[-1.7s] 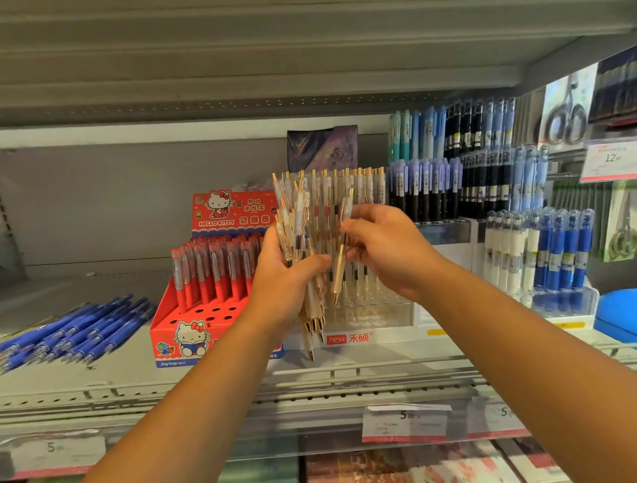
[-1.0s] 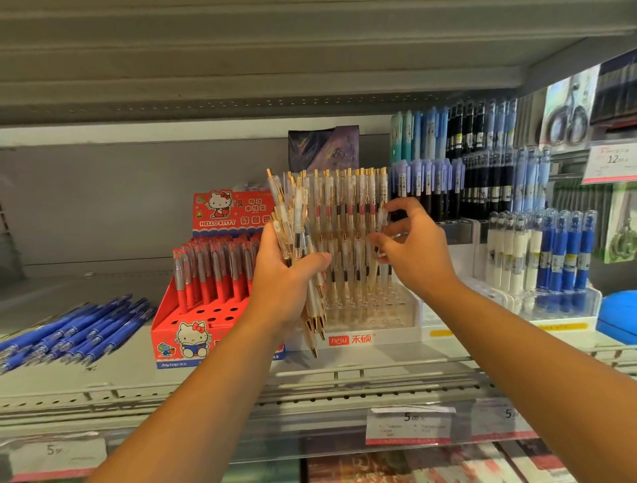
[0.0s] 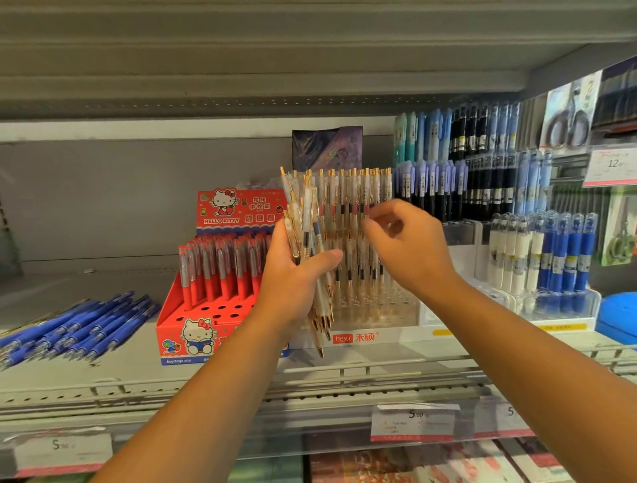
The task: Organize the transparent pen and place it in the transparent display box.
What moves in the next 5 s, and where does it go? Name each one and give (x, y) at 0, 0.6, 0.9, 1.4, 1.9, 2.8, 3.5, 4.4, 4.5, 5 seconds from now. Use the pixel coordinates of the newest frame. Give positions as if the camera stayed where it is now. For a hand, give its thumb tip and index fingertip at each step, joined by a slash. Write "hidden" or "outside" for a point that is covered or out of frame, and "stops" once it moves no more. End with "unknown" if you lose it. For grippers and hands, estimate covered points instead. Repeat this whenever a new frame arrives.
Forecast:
transparent pen with gold trim: hidden (326, 231) (335, 228) (362, 223) (396, 241) (386, 265) hidden hidden hidden hidden
transparent pen with gold trim: hidden hidden hidden hidden hidden hidden (326, 241) (395, 231) (404, 234) (401, 250)
left hand: (342, 252)/(322, 211) (348, 258)/(335, 217) (343, 252)/(330, 217) (332, 251)/(321, 214) (332, 254)/(320, 214) (334, 253)/(322, 213) (337, 257)/(328, 217) (329, 255)/(322, 221) stops
right hand: (365, 218)/(364, 214) (325, 230)/(323, 237) (335, 230)/(333, 239) (358, 219)/(369, 204) (396, 237)/(407, 192) (382, 262)/(393, 253) (322, 230)/(322, 223) (402, 210)/(398, 198) (409, 213)/(417, 197) (405, 235)/(408, 216)

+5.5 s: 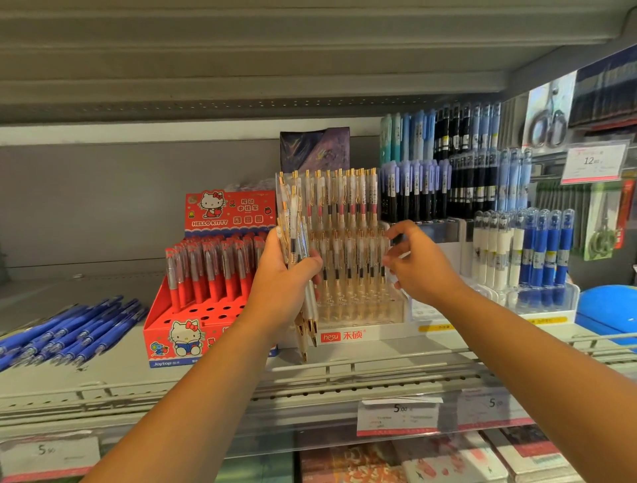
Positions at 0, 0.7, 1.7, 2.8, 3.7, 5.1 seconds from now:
bunch of transparent pens: (298, 259) (301, 259) (236, 266) (242, 268) (252, 272) (248, 268)
transparent pen with gold trim: hidden (314, 250) (309, 244) (290, 273) hidden (290, 279)
transparent pen with gold trim: hidden hidden hidden hidden (266, 260) (302, 274)
left hand: (319, 258)/(313, 227) (327, 257)/(320, 215) (258, 258)/(250, 232) (267, 255)/(257, 228) (284, 263)/(270, 224) (271, 248)/(262, 225)
right hand: (385, 256)/(385, 237) (311, 226)/(310, 221) (323, 211)/(323, 203) (294, 246)/(288, 236) (262, 251)/(257, 251) (302, 254)/(300, 241)

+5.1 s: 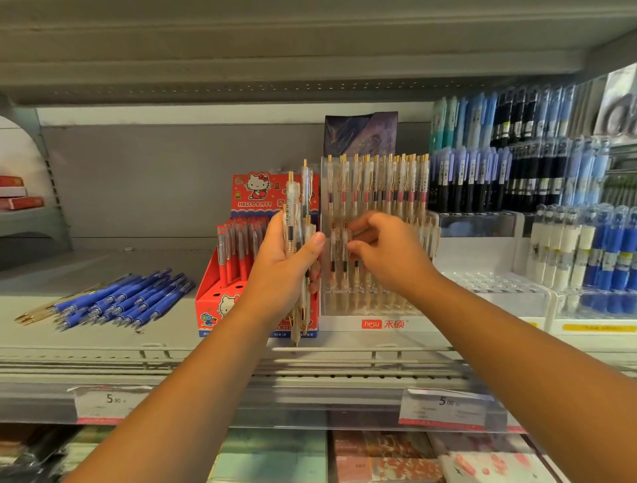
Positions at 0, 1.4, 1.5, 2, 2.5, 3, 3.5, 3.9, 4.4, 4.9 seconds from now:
transparent pen with gold trim: hidden (350, 242) (364, 236) (368, 245) (358, 261) hidden hidden hidden hidden hidden
transparent pen with gold trim: hidden (316, 228) (315, 226) (318, 229) (326, 233) (337, 232) (361, 235) (388, 231) (379, 256) hidden
left hand: (321, 230)/(312, 207) (315, 237)/(315, 214) (312, 237)/(310, 212) (317, 236)/(319, 215) (325, 239)/(322, 211) (330, 243)/(329, 215) (322, 241)/(320, 217) (308, 237)/(307, 230) (310, 229)/(314, 219) (321, 234)/(323, 224)
right hand: (347, 239)/(346, 226) (367, 205)/(372, 191) (381, 196)/(386, 181) (374, 211)/(377, 198) (354, 233)/(360, 218) (354, 206)/(354, 189) (375, 207)/(386, 194) (393, 207)/(409, 191) (371, 233)/(379, 223) (377, 225)/(378, 216)

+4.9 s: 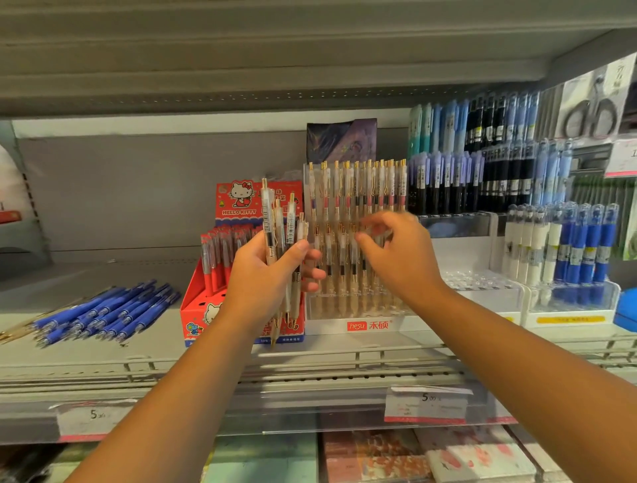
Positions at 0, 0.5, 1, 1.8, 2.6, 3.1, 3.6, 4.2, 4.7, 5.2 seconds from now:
bunch of transparent pens: (282, 254) (284, 256) (278, 254) (275, 255) (319, 245) (314, 246) (298, 234) (299, 236) (296, 235) (294, 232)
transparent pen with gold trim: (301, 259) (303, 261) (342, 240) (366, 261) hidden hidden hidden hidden hidden hidden
transparent pen with gold trim: hidden hidden hidden hidden (334, 238) (364, 242) (390, 242) (379, 264) hidden hidden
transparent pen with gold trim: hidden hidden hidden hidden hidden hidden hidden (323, 293) (329, 290) (351, 270)
left hand: (303, 240)/(305, 230) (310, 244)/(314, 233) (298, 238)/(300, 234) (297, 238)/(299, 236) (351, 242)/(344, 218) (336, 241)/(339, 238) (318, 233)/(327, 237) (319, 231)/(334, 241) (321, 233)/(333, 237) (319, 232)/(331, 230)
right hand: (358, 229)/(360, 220) (308, 230)/(305, 232) (348, 196)/(345, 189) (367, 234)/(367, 227) (339, 229)/(341, 202) (382, 211)/(386, 200) (399, 214)/(402, 200) (378, 239)/(381, 230) (337, 261)/(338, 234) (346, 257)/(350, 229)

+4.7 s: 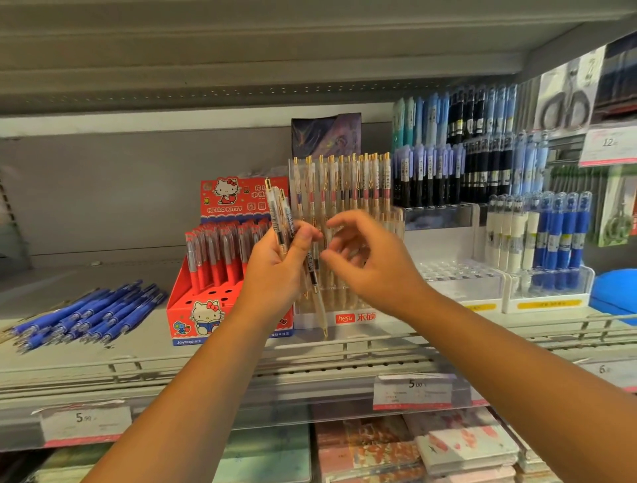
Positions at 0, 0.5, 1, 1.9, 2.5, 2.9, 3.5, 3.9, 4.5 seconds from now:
bunch of transparent pens: (282, 229) (280, 226) (290, 231) (295, 238) (302, 247) (304, 242) (298, 232) (293, 234) (303, 240)
transparent pen with gold trim: (316, 283) (337, 263) (404, 222) (382, 254) hidden hidden hidden hidden hidden
transparent pen with gold trim: hidden hidden hidden (312, 251) (327, 257) (346, 253) (407, 230) (389, 256) hidden
left hand: (306, 226)/(319, 231) (304, 226)/(316, 224) (308, 231)/(315, 236) (314, 241)/(324, 247) (327, 249)/(336, 245) (325, 248)/(340, 250) (309, 231)/(319, 240) (308, 240)/(315, 244) (319, 241)/(329, 234)
right hand: (323, 254)/(324, 227) (332, 250)/(335, 222) (401, 209)/(421, 177) (370, 239)/(382, 221) (347, 240)/(344, 209) (356, 233)/(365, 210) (413, 208)/(420, 191) (388, 236)/(389, 220) (359, 230)/(353, 213)

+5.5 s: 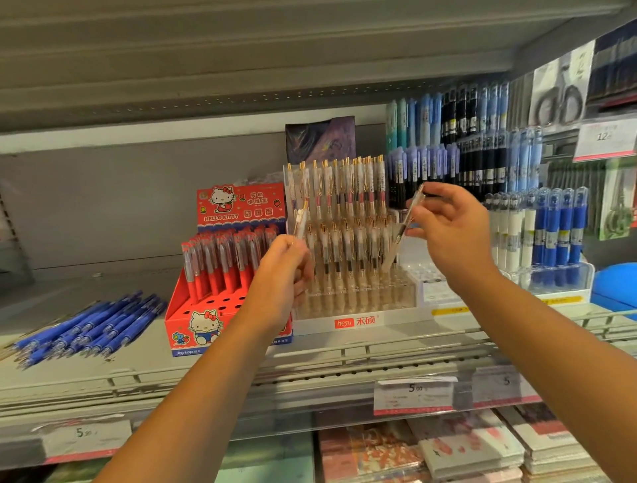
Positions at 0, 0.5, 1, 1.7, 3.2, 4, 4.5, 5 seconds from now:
transparent pen with gold trim: (403, 227) (395, 251) (395, 257) hidden hidden hidden hidden hidden
transparent pen with gold trim: (300, 239) (312, 251) (316, 252) (331, 245) hidden hidden hidden hidden
left hand: (301, 244)/(309, 257) (310, 250)/(316, 243) (316, 254)/(317, 241) (307, 254)/(315, 215) (276, 265)/(282, 225) outside/(0, 333) (1, 326)/(1, 326) (67, 322)/(47, 329)
right hand: (416, 209)/(421, 188) (401, 232)/(395, 213) (396, 224)/(403, 200) (336, 221)/(347, 203) (307, 251)/(306, 220) (57, 339)/(52, 325) (34, 323)/(38, 320) (41, 330)/(56, 326)

